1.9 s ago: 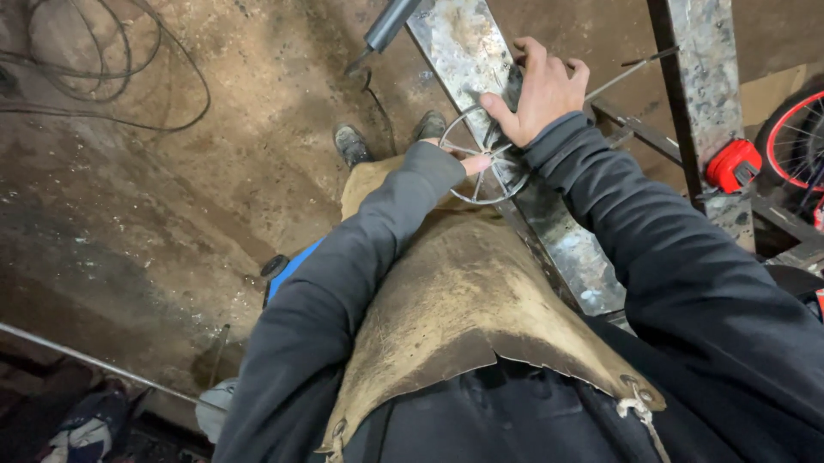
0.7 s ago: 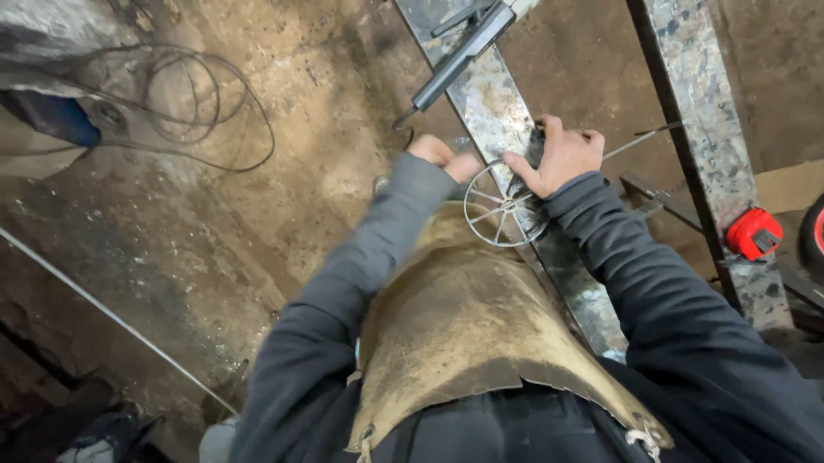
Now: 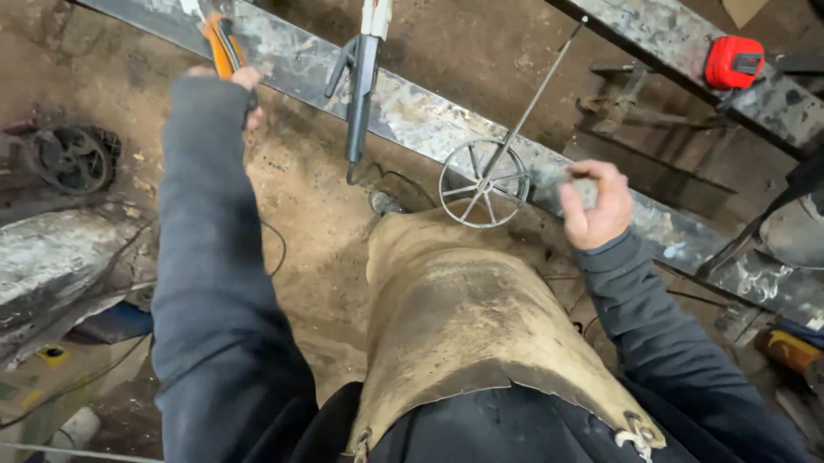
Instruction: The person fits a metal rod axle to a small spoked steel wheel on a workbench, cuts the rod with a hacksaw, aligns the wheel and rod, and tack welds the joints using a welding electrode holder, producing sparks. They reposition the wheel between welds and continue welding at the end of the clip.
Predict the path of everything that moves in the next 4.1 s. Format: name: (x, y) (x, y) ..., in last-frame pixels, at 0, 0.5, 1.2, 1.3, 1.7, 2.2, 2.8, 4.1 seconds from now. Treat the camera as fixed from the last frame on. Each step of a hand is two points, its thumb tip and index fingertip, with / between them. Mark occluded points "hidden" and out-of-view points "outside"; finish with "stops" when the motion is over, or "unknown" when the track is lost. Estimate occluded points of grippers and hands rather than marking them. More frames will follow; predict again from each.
small spoked steel wheel with rod: (484, 184) (484, 184) (457, 184) (448, 186) (451, 188) (454, 186) (459, 185) (462, 185)
orange and black pliers: (228, 54) (458, 284) (503, 170) (501, 167) (497, 183) (495, 184) (493, 186) (499, 201)
left hand: (262, 85)/(239, 85) (459, 259)/(465, 267) (433, 206)/(430, 200) (435, 205)/(432, 199) (440, 207)/(434, 199) (442, 206)/(436, 198) (444, 205)/(435, 191) (445, 204)/(434, 191)
right hand: (564, 187)/(579, 168) (453, 259)/(437, 248) (509, 163)/(503, 153) (511, 161)/(504, 148) (509, 170)/(507, 160) (507, 173)/(505, 163) (501, 176)/(499, 168) (486, 198)/(488, 192)

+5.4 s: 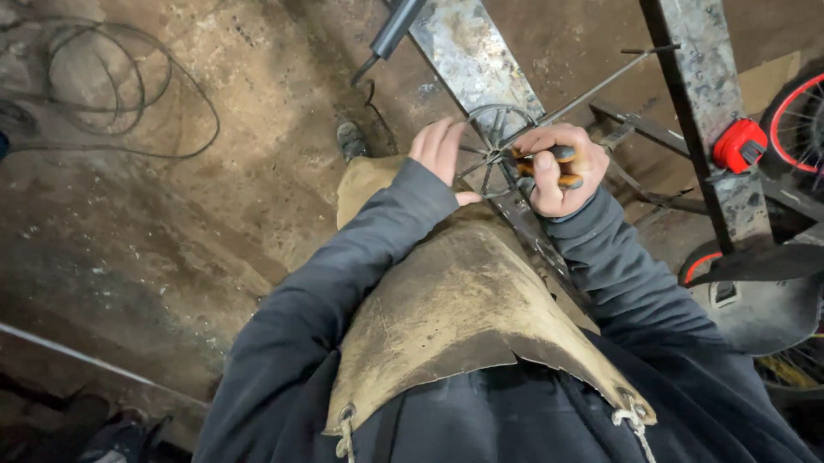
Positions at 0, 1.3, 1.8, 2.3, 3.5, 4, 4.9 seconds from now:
small spoked steel wheel with rod: (496, 153) (475, 152) (485, 148) (491, 140) (520, 154) (518, 155) (512, 159)
orange and black pliers: (537, 165) (506, 157) (517, 158) (522, 152) (552, 169) (547, 173) (536, 180)
welding electrode holder: (402, 19) (402, 19) outside outside (389, 150) (409, 166) (420, 180)
left hand: (479, 196)/(458, 120) (446, 130)/(424, 107) unknown
right hand: (540, 148)/(539, 141) (537, 157)/(555, 153) (547, 172)/(542, 144) (548, 163)/(548, 137) (586, 182)/(579, 155) (579, 188)/(569, 158) (563, 204)/(562, 169)

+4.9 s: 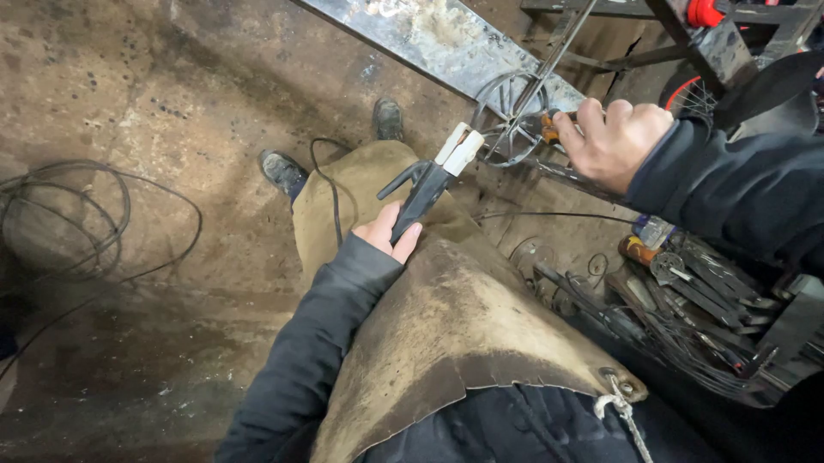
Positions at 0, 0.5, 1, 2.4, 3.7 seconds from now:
small spoked steel wheel with rod: (512, 121) (514, 129) (513, 133) (508, 147) (507, 156)
orange and black pliers: (546, 127) (548, 135) (547, 139) (543, 154) (545, 161)
welding electrode holder: (433, 184) (436, 186) (440, 187) (445, 194) (445, 203)
left hand: (419, 228)/(407, 203) (421, 229)/(408, 202) (423, 230)/(411, 202) (426, 234)/(416, 208) (425, 245)/(415, 222)
right hand: (584, 137)/(567, 105) (587, 145)/(569, 112) (588, 151)/(568, 119) (582, 161)/(563, 132) (580, 183)/(564, 141)

